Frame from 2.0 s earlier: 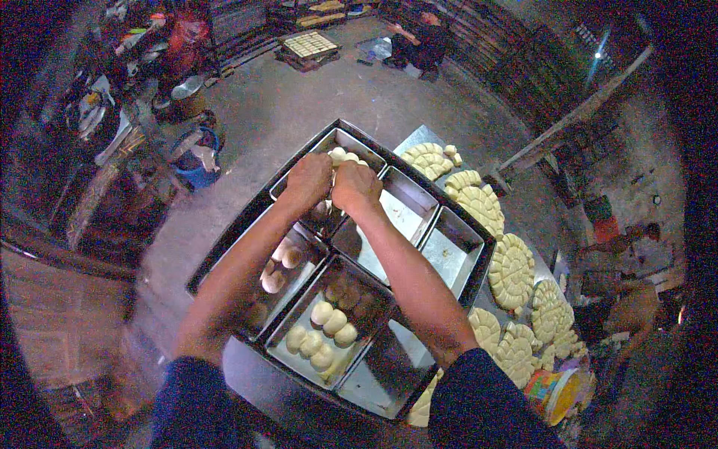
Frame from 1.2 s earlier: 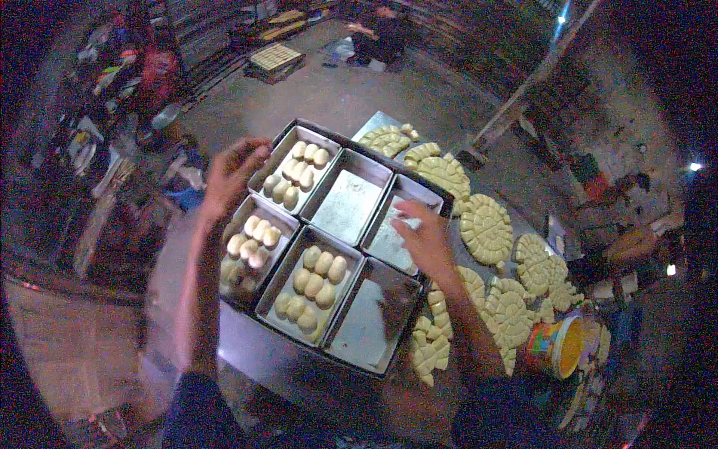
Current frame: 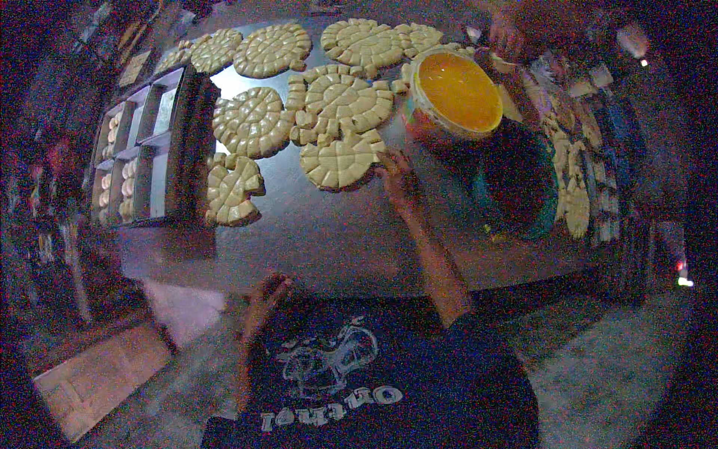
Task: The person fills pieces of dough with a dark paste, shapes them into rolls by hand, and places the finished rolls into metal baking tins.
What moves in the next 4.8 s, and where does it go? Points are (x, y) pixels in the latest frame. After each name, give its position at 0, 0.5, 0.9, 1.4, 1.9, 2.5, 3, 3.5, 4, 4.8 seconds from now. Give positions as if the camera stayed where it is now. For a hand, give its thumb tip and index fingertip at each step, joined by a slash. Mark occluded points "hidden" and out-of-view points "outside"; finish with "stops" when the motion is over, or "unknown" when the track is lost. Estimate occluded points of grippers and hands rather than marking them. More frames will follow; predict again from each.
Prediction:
pale dough piece: (379, 161) (403, 229) (417, 214) (440, 189) (473, 150) (449, 65) (445, 80) (425, 125) (443, 211) (461, 264)
left hand: (287, 280)/(287, 278) (317, 255)/(317, 254) (369, 236)/(365, 204) (442, 267)/(444, 253) (424, 201)/(424, 200) (317, 205)/(321, 205) (310, 204)/(314, 201) (361, 193)/(381, 193) (399, 216)/(404, 217) (428, 255)/(424, 246)
right hand: (387, 172)/(386, 161) (403, 234)/(404, 219) (378, 267)/(366, 248) (418, 266)/(413, 243) (462, 163)/(458, 139) (452, 71)/(451, 70) (449, 83)/(445, 84) (430, 152)/(426, 95) (434, 217)/(448, 176) (446, 254)/(441, 242)

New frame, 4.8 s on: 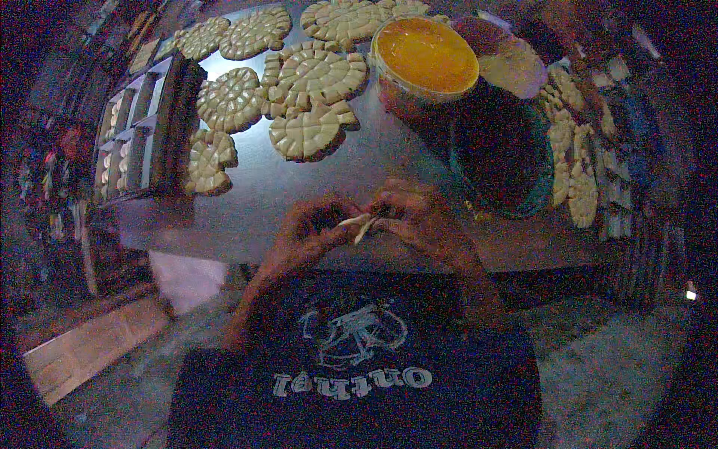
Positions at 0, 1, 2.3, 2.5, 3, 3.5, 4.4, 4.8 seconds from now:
pale dough piece: (360, 224) (229, 211) (234, 217) (254, 225) (245, 225) (291, 205) stops
pale dough piece: hidden (342, 117) (342, 117) (342, 117) (342, 117) (342, 117) (353, 182) (331, 180)
left hand: (352, 221)/(354, 214) (287, 209)/(296, 196) (288, 215)/(293, 216) (292, 215)/(293, 217) (292, 227)/(284, 188) (244, 203)/(239, 186) (264, 199)/(268, 191) (337, 208)/(328, 178)
right hand: (382, 225)/(372, 211) (311, 213)/(318, 201) (300, 222)/(302, 211) (309, 219)/(313, 216) (303, 232)/(304, 210) (329, 218)/(324, 204) (384, 195)/(381, 183) (331, 216)/(337, 194)

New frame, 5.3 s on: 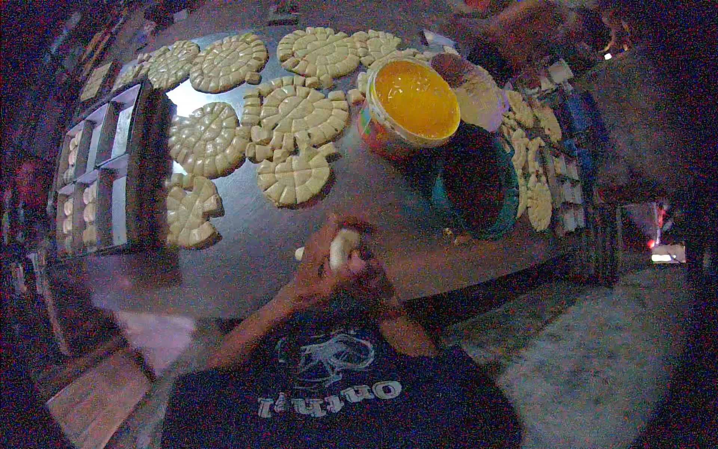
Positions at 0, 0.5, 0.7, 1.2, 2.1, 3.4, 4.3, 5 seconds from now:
pale dough piece: (342, 247) (394, 94) (384, 95) (369, 127) (311, 222) (297, 234) (305, 242) (300, 259)
left hand: (363, 259)/(353, 226) (303, 230)/(308, 227) (290, 232)/(294, 228) (311, 218)/(326, 215) (314, 225)/(311, 215) (305, 236)/(308, 219) (303, 242)/(308, 235) (304, 260)/(291, 219)
right hand: (353, 242)/(350, 223) (397, 100)/(398, 92) (389, 101)/(392, 98) (386, 132)/(382, 112) (336, 247)/(337, 220) (321, 232)/(321, 223) (312, 238)/(312, 220) (312, 258)/(316, 238)

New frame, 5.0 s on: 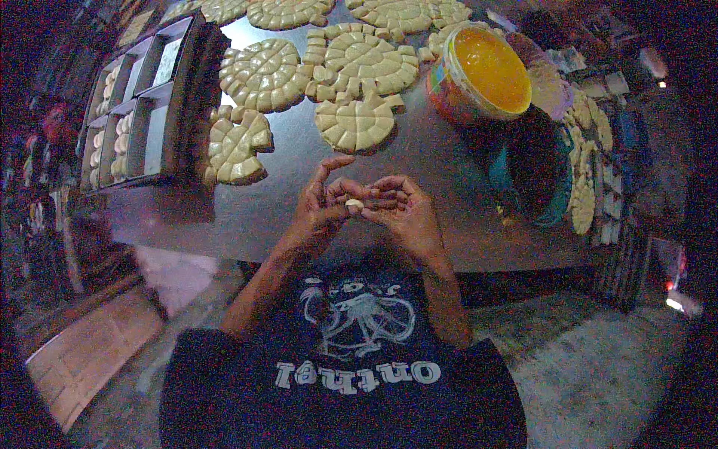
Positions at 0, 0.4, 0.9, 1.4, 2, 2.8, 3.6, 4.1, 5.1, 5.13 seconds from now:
pale dough piece: (325, 112) (325, 112) (322, 111) (294, 110) (378, 170) (474, 98) (467, 65) (409, 129) (378, 160) (378, 162)
left hand: (360, 206)/(350, 162) (311, 161)/(306, 154) (323, 110)/(310, 106) (271, 109)/(274, 115) (369, 177)/(366, 157) (376, 166)/(380, 159) (353, 160)/(356, 159) (378, 150)/(397, 149) (372, 165)/(371, 155) (373, 167)/(372, 156)
right hand: (366, 208)/(372, 188) (355, 231)/(354, 219) (368, 217)/(370, 200) (348, 175)/(348, 157) (386, 169)/(391, 145) (470, 103)/(470, 83) (467, 67)/(461, 56) (420, 152)/(425, 97) (392, 174)/(388, 147) (391, 172)/(387, 147)

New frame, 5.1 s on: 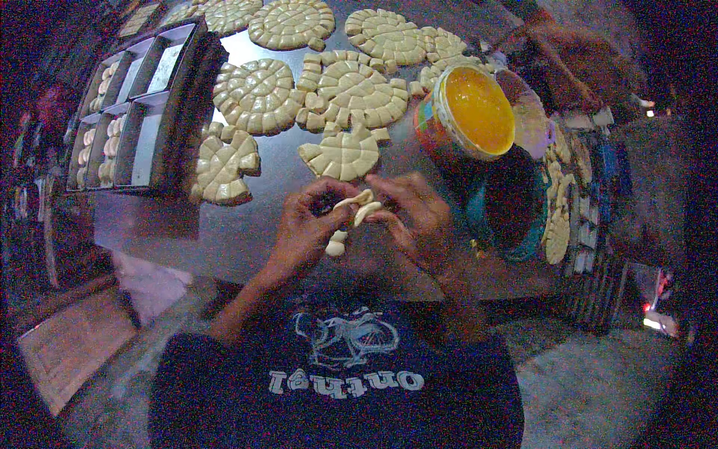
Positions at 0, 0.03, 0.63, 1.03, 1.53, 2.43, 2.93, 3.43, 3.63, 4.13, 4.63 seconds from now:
pale dough piece: (361, 207) (361, 208) (343, 202) (355, 198) (357, 197) (361, 223) (350, 226) (337, 237) (332, 269) (332, 258) (332, 260)
left hand: (355, 205)/(354, 195) (355, 207)/(356, 196) (333, 187)/(344, 186) (346, 203)/(353, 186) (346, 197)/(359, 200) (352, 218)/(355, 215) (348, 227)/(346, 222) (340, 238)/(328, 184) (301, 208)/(297, 184) (306, 147)/(302, 137) (283, 157)/(282, 153)
right hand: (373, 214)/(371, 191) (372, 213)/(370, 191) (357, 209)/(354, 189) (360, 199)/(366, 185) (361, 217)/(354, 201) (360, 227)/(359, 218) (359, 223)/(356, 219) (348, 241)/(344, 224) (338, 269)/(335, 256) (341, 266)/(340, 251) (335, 229)/(336, 217)

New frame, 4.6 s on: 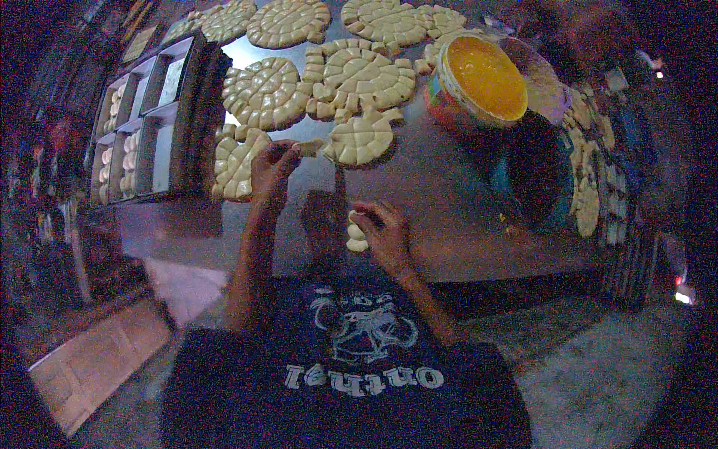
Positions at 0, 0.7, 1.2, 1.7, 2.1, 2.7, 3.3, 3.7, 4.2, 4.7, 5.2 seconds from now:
pale dough piece: (305, 148) (335, 198) (427, 237) (523, 229) (539, 84) (499, 102) (498, 104) (529, 98) (494, 193) (439, 200) (424, 231)
left hand: (296, 149)/(294, 145) (330, 204)/(328, 197) (410, 240)/(413, 214) (487, 218)/(487, 207) (377, 186)/(374, 190) (369, 205)/(364, 206) (359, 212)/(346, 210) (427, 200)/(422, 193) (469, 197)/(476, 197) (434, 206)/(422, 194) (419, 216)/(420, 209)
right hand: (354, 214)/(355, 202) (342, 201)/(343, 190) (397, 220)/(387, 210) (502, 202)/(495, 184) (544, 103)/(540, 86) (503, 110)/(493, 104) (502, 108)/(492, 103) (539, 110)/(526, 85) (499, 211)/(498, 160) (441, 219)/(440, 199) (441, 231)/(439, 215)

